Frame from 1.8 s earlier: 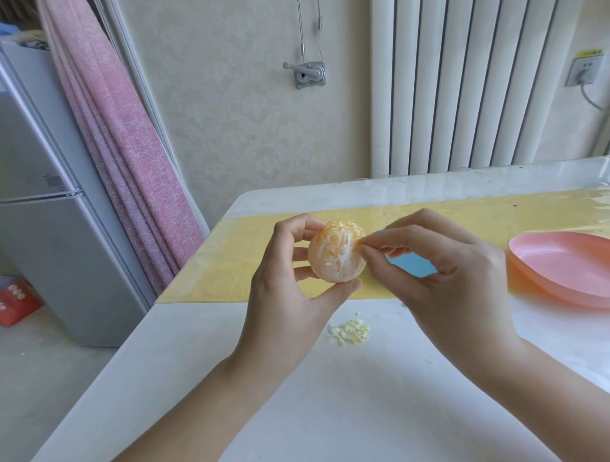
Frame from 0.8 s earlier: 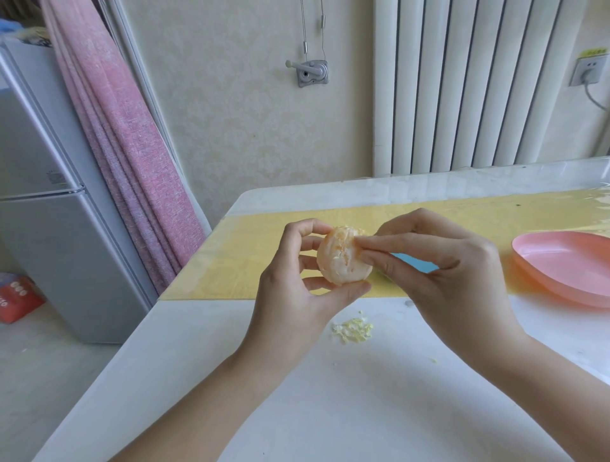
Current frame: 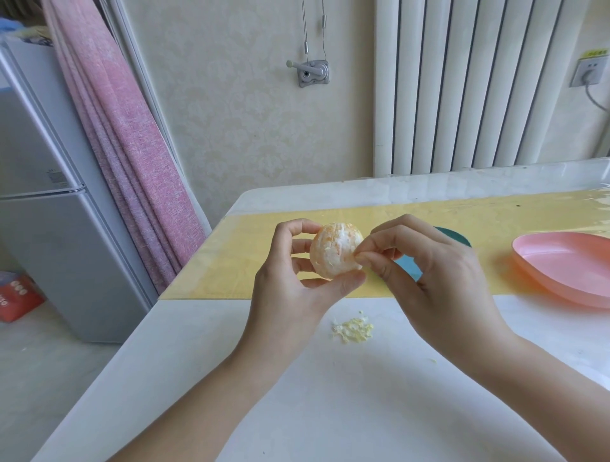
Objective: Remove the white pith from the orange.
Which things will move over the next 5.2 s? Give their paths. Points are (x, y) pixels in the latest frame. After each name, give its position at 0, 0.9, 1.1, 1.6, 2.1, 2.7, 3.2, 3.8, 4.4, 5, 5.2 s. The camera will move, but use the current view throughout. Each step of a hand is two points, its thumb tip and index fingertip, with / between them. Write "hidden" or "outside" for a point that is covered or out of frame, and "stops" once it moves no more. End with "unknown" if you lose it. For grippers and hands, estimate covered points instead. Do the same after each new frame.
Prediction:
peeled orange: (336, 251) (336, 249) (339, 252) (347, 246) (337, 253) (318, 241) (312, 244) (314, 244) (339, 248) stops
white pith strand: hidden hidden hidden (372, 259) (369, 266) (354, 287) (353, 306) hidden hidden hidden hidden
left hand: (371, 278)/(331, 231) (368, 275)/(335, 237) (371, 282)/(335, 236) (334, 238)/(338, 235) (344, 238)/(327, 240) (312, 228)/(329, 239) (306, 229)/(316, 235) (313, 236)/(320, 234) (324, 237)/(347, 238) (336, 246)/(346, 236) (348, 255)/(340, 231)
right hand: (362, 249)/(362, 256) (355, 257)/(360, 237) (350, 273)/(360, 216) (370, 248)/(360, 238) (372, 247)/(359, 250) (347, 281)/(350, 286) (355, 304)/(351, 304) (357, 290)/(342, 288) (362, 258)/(353, 235) (366, 252)/(356, 235) (368, 251)/(360, 242)

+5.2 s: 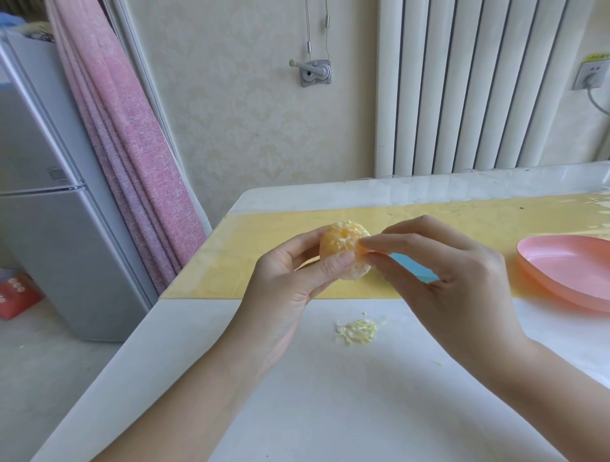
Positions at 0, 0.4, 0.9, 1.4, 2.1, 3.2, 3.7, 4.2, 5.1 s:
left hand: (354, 256)/(346, 232) (354, 261)/(343, 225) (354, 258)/(346, 225) (355, 258)/(349, 228) (359, 264)/(340, 221) (346, 247)/(361, 233) (340, 244)/(359, 244) (353, 244)/(364, 250) (352, 238)/(365, 244)
right hand: (375, 252)/(367, 243) (375, 253)/(372, 248) (382, 246)/(373, 235) (379, 253)/(381, 252) (379, 250)/(379, 247) (387, 240)/(396, 236) (384, 251)/(384, 266) (385, 250)/(382, 267) (383, 249)/(390, 264)

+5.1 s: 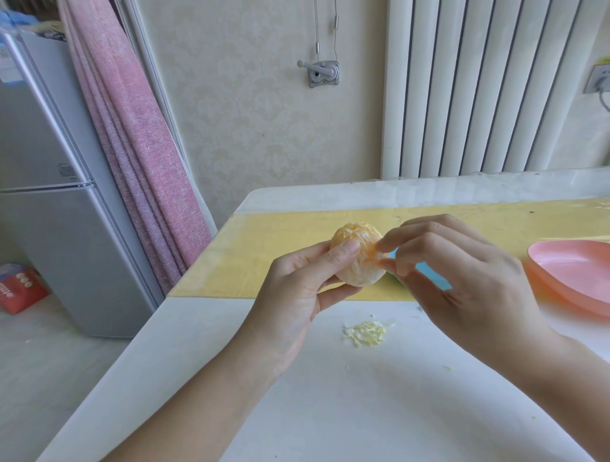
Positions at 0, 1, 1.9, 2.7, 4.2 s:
peeled orange: (358, 254) (356, 256) (360, 260) (361, 263) (323, 239)
left hand: (364, 240)/(377, 247) (354, 242)/(373, 248) (369, 251)/(374, 259) (355, 245)/(373, 249) (310, 224)/(338, 238)
right hand: (394, 252)/(402, 266) (390, 253)/(396, 264) (396, 257)/(414, 278) (389, 257)/(380, 241) (370, 274)/(363, 279)

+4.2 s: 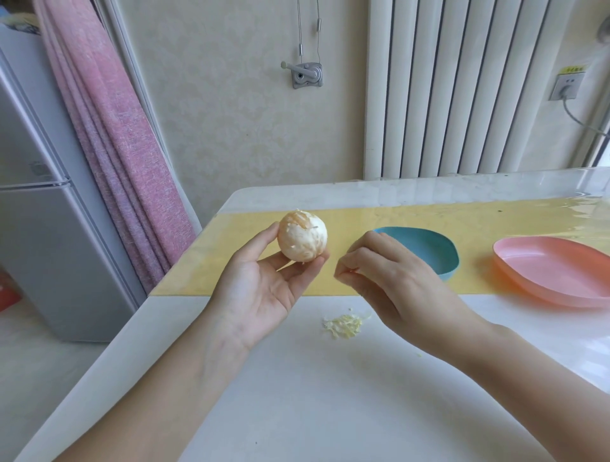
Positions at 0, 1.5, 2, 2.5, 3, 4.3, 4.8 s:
peeled orange: (302, 236) (330, 252) (332, 250) (333, 247) (334, 255) (334, 254) (343, 263)
left hand: (289, 222)/(317, 235) (327, 247)/(343, 244) (326, 244)/(346, 243) (326, 240)/(345, 237) (331, 249)/(345, 247) (329, 240)/(352, 253) (332, 238)/(356, 254)
right hand: (345, 268)/(340, 274) (356, 254)/(354, 250) (358, 253)/(358, 254) (360, 246)/(354, 240) (355, 262)/(358, 261) (356, 255)/(357, 253) (360, 247)/(363, 243)

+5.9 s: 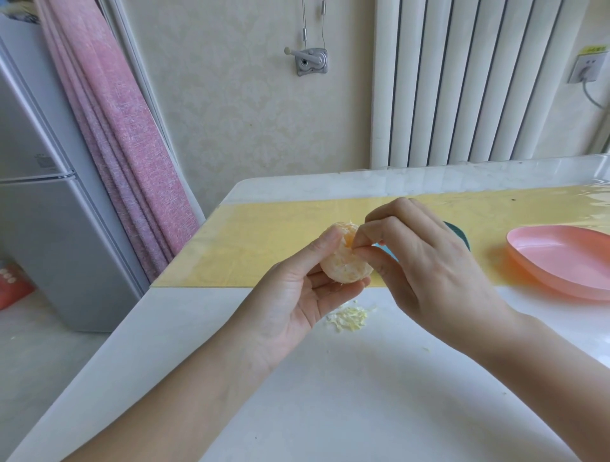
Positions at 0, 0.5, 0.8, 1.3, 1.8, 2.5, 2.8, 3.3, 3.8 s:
peeled orange: (345, 252) (339, 249) (332, 241) (309, 222) (317, 233) (327, 239) (328, 243) (337, 252) (335, 246)
left hand: (343, 228)/(366, 239) (333, 224)/(357, 240) (317, 214)/(347, 232) (294, 202)/(318, 209) (315, 224)/(323, 222) (323, 240)/(334, 234) (336, 256)/(329, 229) (364, 287)/(328, 236) (348, 273)/(332, 231)
right hand: (364, 235)/(363, 235) (358, 245)/(360, 245) (354, 249)/(355, 250) (344, 270)/(369, 260) (367, 265)/(337, 267) (340, 274)/(357, 270) (359, 249)/(355, 246) (365, 255)/(368, 264) (369, 250)/(370, 260)

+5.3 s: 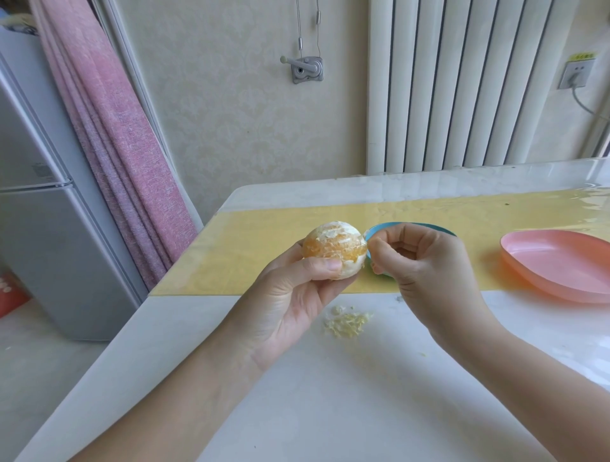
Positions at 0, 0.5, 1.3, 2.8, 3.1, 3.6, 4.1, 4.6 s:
peeled orange: (335, 250) (331, 247) (325, 246) (304, 239) (315, 253) (318, 254) (321, 256) (325, 257)
left hand: (340, 265)/(349, 237) (328, 258)/(356, 242) (318, 256)/(336, 240) (301, 243)/(315, 235) (315, 259)/(325, 252) (321, 268)/(327, 251) (333, 275)/(327, 247) (335, 279)/(322, 240)
right hand: (371, 244)/(371, 262) (367, 246)/(365, 262) (351, 249)/(351, 249) (348, 286)/(334, 283) (339, 312)/(365, 304) (341, 296)/(354, 289) (345, 283)/(361, 276) (349, 260)/(348, 255)

